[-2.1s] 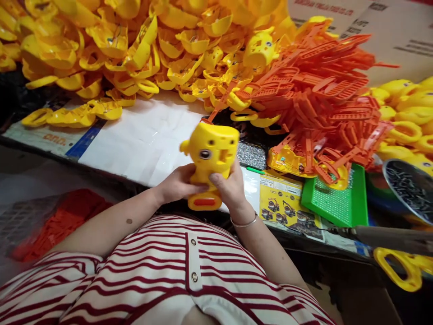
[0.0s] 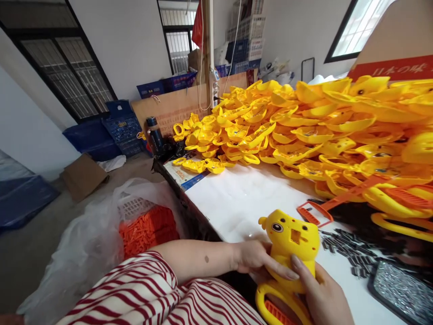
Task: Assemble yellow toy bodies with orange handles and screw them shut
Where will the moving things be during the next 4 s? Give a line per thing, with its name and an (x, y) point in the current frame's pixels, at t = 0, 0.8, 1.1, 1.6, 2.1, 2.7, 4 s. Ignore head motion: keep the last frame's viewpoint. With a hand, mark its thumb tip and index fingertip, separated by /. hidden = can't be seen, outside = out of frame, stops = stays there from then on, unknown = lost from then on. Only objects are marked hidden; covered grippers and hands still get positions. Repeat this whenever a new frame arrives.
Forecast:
yellow animal toy with ring handle: (289, 262) (293, 259) (292, 265) (290, 269) (282, 262) (280, 259) (284, 277)
left hand: (301, 284)/(307, 273) (308, 289)/(313, 276) (307, 289)/(311, 271) (307, 290)/(307, 272) (301, 290)/(299, 270) (285, 281)/(285, 264) (296, 262)/(274, 239)

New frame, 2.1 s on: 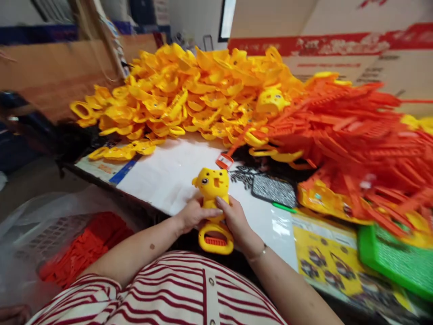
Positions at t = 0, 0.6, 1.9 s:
yellow animal toy with ring handle: (214, 204) (212, 203) (214, 214)
left hand: (225, 215)/(224, 203) (215, 216)/(216, 204) (217, 200)/(205, 191)
right hand: (218, 200)/(214, 202) (209, 201)/(211, 201) (212, 209)/(217, 199)

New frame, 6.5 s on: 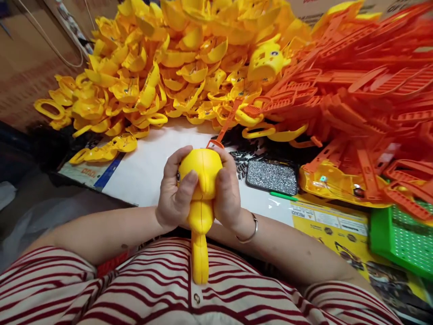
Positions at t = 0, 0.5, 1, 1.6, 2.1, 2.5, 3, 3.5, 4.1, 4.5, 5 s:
yellow animal toy with ring handle: (200, 204) (193, 201) (185, 198) (212, 198) (202, 196) (180, 170) (174, 158) (166, 158) (180, 151) (177, 152) (167, 159)

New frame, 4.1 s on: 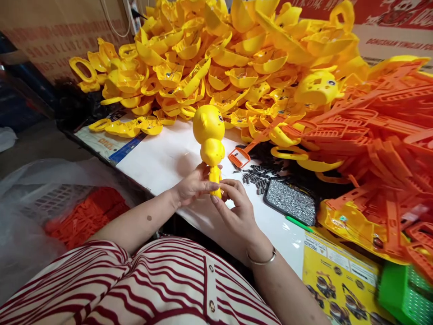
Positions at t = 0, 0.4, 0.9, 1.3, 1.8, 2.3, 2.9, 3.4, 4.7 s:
yellow animal toy with ring handle: (212, 149) (206, 149) (196, 153) (198, 154) (224, 138) (264, 168) (286, 173) (304, 195) (206, 161)
left hand: (220, 184)/(219, 166) (216, 170)/(213, 162) (209, 175)/(208, 164) (192, 155)/(205, 150) (222, 176)/(211, 176) (230, 198)/(212, 200) (235, 198)/(222, 195) (234, 203)/(224, 195) (198, 175)/(211, 164)
right hand: (213, 196)/(211, 187) (225, 188)/(225, 177) (215, 192)/(213, 184) (211, 196)/(209, 193) (242, 173)/(225, 174) (242, 186)/(220, 181) (244, 198)/(232, 184) (245, 203)/(235, 189) (219, 190)/(214, 188)

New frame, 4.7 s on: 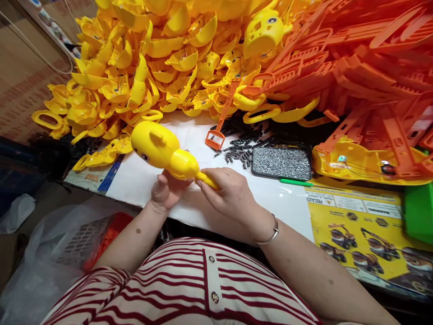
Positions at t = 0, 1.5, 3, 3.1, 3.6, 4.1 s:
yellow animal toy with ring handle: (176, 160) (183, 182) (183, 177) (189, 185) (211, 188) (221, 178)
left hand: (169, 177)/(186, 159) (167, 197)/(172, 157) (154, 164)/(154, 155) (171, 169)/(162, 157) (206, 174)/(191, 150) (210, 170)/(194, 156)
right hand: (197, 182)/(196, 181) (188, 200)/(199, 189) (199, 198)/(200, 185) (200, 227)/(195, 219) (280, 159)/(279, 162) (287, 147)/(285, 152)

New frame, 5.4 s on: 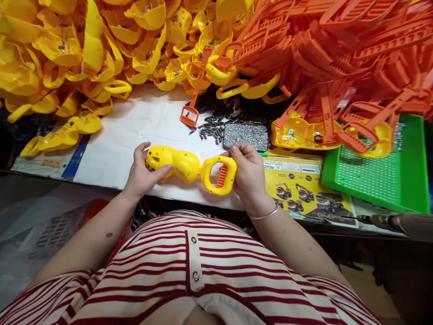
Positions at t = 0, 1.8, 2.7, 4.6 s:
yellow animal toy with ring handle: (188, 167) (180, 174) (158, 180) (204, 184)
left hand: (169, 167)/(149, 145) (172, 191)/(157, 164) (175, 193)/(175, 177) (185, 191)/(175, 153)
right hand: (229, 144)/(230, 150) (241, 150)/(240, 154) (185, 139)/(186, 147) unknown

